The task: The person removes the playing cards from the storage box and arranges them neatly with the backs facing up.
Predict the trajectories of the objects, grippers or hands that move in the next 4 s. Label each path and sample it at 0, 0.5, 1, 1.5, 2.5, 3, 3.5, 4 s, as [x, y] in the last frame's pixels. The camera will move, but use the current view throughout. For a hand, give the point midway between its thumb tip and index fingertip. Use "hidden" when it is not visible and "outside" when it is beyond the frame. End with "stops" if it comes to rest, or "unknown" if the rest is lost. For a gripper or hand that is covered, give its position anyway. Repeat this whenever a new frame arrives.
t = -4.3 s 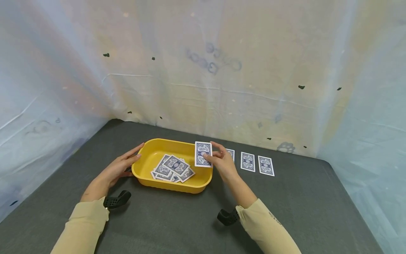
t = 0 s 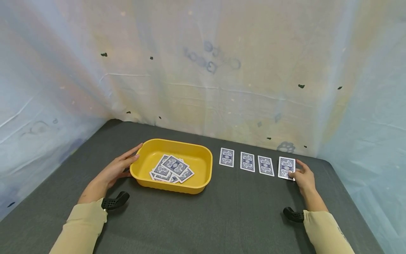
right hand: [293, 169] [289, 171] [287, 171] [280, 166] [258, 156] [244, 152] [229, 149] [211, 149]

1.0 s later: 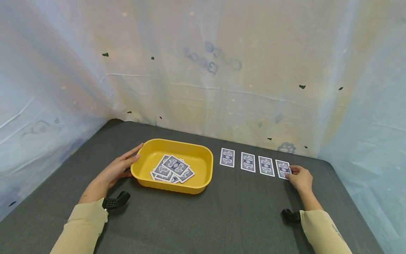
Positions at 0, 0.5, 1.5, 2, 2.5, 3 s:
right hand: [288, 172] [280, 166] [259, 156] [245, 152] [229, 149] [212, 149]

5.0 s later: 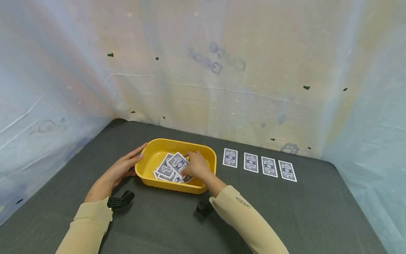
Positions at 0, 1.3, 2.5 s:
blue-backed playing card: [180, 164] [185, 161] [202, 156]
right hand: [180, 165] [187, 156] [206, 154]

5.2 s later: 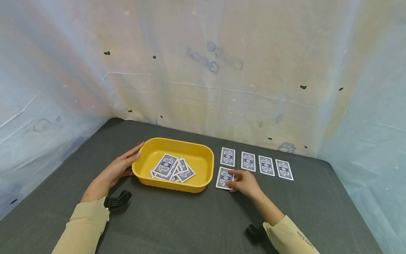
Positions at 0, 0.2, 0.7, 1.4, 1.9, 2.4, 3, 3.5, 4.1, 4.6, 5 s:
blue-backed playing card: hidden hidden hidden hidden hidden hidden hidden [183, 168] [183, 162] [192, 163] [197, 162]
blue-backed playing card: hidden hidden hidden hidden hidden hidden hidden hidden [174, 167] [180, 160] [179, 162]
blue-backed playing card: [166, 164] [166, 164] [166, 164] [166, 164] [166, 164] [166, 164] [166, 164] [166, 164] [159, 167] [153, 166] [153, 166]
right hand: [224, 179] [223, 178] [222, 178] [219, 163] [206, 155] [187, 155] [178, 162] [177, 169] [184, 161] [191, 156] [198, 156]

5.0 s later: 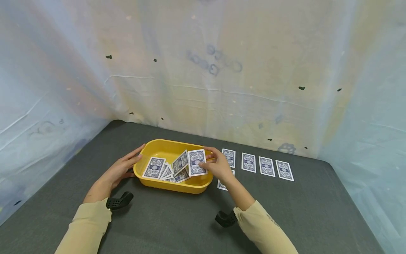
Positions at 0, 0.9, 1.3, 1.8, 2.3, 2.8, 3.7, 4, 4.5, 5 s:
blue-backed playing card: [197, 163] [214, 167] [225, 170] [236, 172] [244, 178] [248, 181] [249, 185] stops
right hand: [198, 157] [217, 161] [227, 165] [239, 168] [247, 173] [250, 177] [251, 180] [249, 181] [248, 183] [239, 173]

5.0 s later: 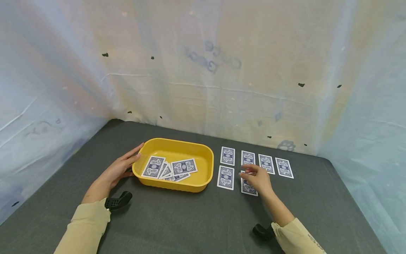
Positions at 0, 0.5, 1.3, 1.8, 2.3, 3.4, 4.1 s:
right hand: [239, 171] [222, 162] [204, 156] [189, 156] [177, 161] [183, 166] [188, 157]

